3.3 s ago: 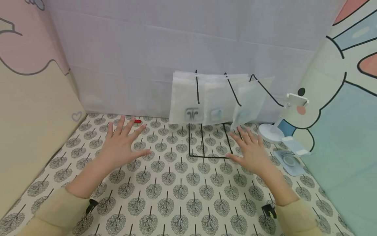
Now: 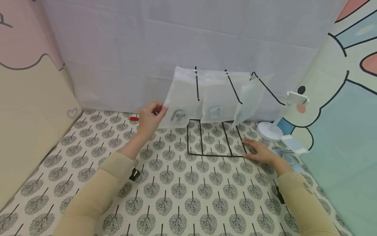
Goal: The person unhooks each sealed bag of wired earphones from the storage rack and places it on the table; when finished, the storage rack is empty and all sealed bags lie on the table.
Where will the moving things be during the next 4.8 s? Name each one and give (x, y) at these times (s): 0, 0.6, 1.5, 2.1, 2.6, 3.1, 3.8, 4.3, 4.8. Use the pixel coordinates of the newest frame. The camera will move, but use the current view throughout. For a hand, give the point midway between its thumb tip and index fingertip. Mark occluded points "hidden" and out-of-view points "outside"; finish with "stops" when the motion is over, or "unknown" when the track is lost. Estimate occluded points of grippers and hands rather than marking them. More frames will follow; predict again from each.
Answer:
sealed bag with black earphones: (181, 101) (178, 102) (171, 107) (172, 116) (168, 127) (154, 134) (122, 139) (94, 156) (86, 164)
left hand: (165, 108) (160, 105) (149, 107) (143, 117) (140, 124) (131, 132) (105, 143) (74, 156) (65, 162)

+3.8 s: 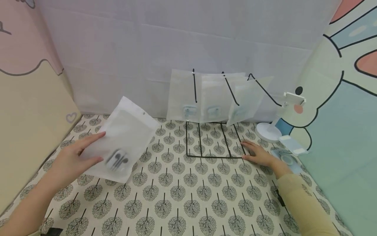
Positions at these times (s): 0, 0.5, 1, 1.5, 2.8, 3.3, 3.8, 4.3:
sealed bag with black earphones: (121, 141) (94, 158) (85, 166) (82, 161) (85, 151) (79, 152) stops
left hand: (104, 146) (73, 159) (65, 166) (62, 165) (71, 151) (93, 129) (135, 115) (161, 103)

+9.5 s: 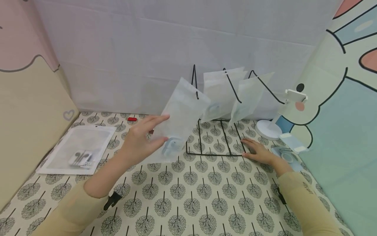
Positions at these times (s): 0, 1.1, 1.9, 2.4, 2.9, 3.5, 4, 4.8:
sealed bag with blue earphones: (176, 123) (173, 129) (152, 136) (131, 143) (127, 148) (127, 147) (126, 150) (125, 151)
left hand: (167, 128) (157, 137) (135, 140) (118, 142) (116, 145) (115, 143) (115, 150) (115, 153)

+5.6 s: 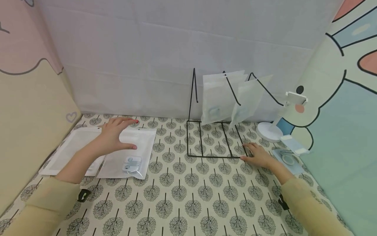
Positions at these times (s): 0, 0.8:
left hand: (136, 134) (178, 118)

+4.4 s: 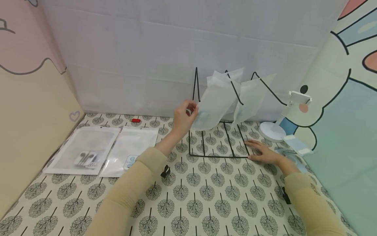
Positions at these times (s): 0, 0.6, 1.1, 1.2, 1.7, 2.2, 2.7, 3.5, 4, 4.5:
sealed bag with blue earphones: (216, 103) (214, 107) (213, 106) (213, 106) (212, 107) (210, 107) (210, 107) (207, 109) stops
left hand: (196, 107) (197, 108) (197, 113) (197, 114) (196, 114) (193, 113) (192, 114) (184, 114) (183, 117) (183, 118)

